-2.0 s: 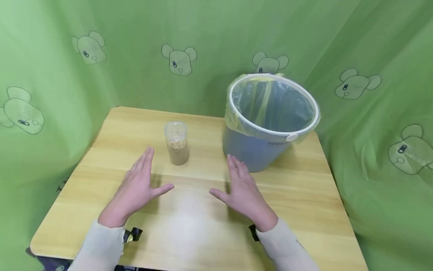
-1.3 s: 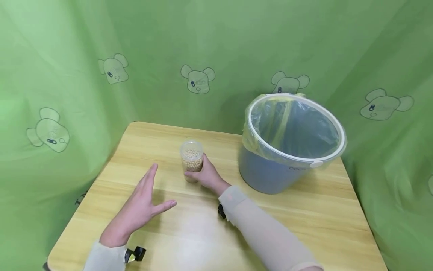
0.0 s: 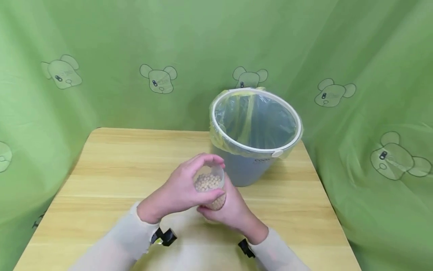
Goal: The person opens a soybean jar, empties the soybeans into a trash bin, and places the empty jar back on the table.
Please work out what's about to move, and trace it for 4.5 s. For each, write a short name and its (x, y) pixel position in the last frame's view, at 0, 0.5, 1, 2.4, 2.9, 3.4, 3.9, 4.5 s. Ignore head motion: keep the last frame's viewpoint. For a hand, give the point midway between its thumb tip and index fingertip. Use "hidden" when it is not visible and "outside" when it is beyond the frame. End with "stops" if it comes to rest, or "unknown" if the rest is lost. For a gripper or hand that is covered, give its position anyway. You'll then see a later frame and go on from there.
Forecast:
clear plastic soybean jar: (212, 191) (224, 191) (218, 188) (209, 190) (215, 190) (221, 190) (236, 195) (271, 196)
round clear plastic lid: (209, 175) (218, 172) (209, 176) (189, 162) (164, 174) (160, 193) (162, 198) (162, 198)
left hand: (233, 177) (228, 170) (229, 178) (211, 160) (180, 171) (175, 187) (182, 162) (237, 118)
right hand: (214, 190) (226, 187) (222, 186) (216, 189) (223, 188) (228, 190) (241, 194) (272, 193)

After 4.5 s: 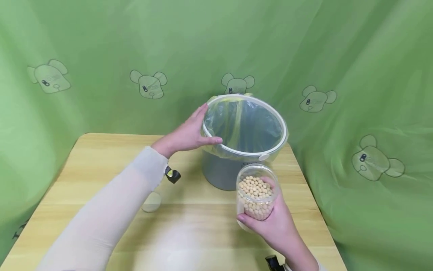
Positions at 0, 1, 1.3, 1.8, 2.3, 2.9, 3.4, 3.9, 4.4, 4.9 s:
clear plastic soybean jar: (256, 197) (299, 142) (298, 138) (300, 134) (299, 130) (296, 128) stops
right hand: (259, 195) (306, 144) (306, 138) (307, 136) (308, 132) (305, 131) (303, 129) stops

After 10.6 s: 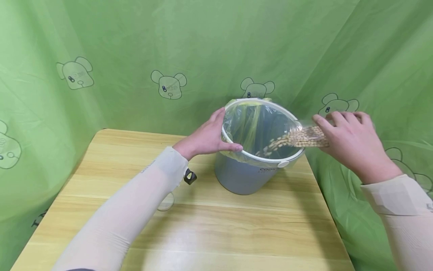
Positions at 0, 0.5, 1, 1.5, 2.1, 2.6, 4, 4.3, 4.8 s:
clear plastic soybean jar: (319, 132) (318, 132) (318, 132) (318, 131) (319, 130) (319, 130) (322, 126) (321, 125) (316, 122)
right hand: (325, 135) (324, 134) (323, 134) (322, 134) (319, 133) (318, 133) (322, 125) (324, 122) (319, 123)

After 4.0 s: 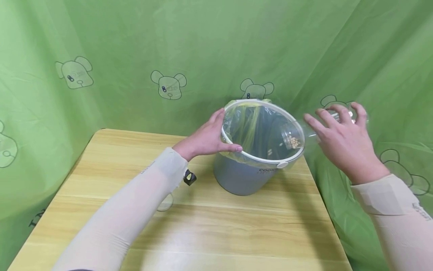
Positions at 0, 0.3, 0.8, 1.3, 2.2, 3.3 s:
clear plastic soybean jar: (321, 127) (320, 126) (315, 124) (315, 119) (317, 126) (279, 202)
right hand: (321, 126) (322, 124) (318, 124) (316, 122) (326, 121) (284, 199)

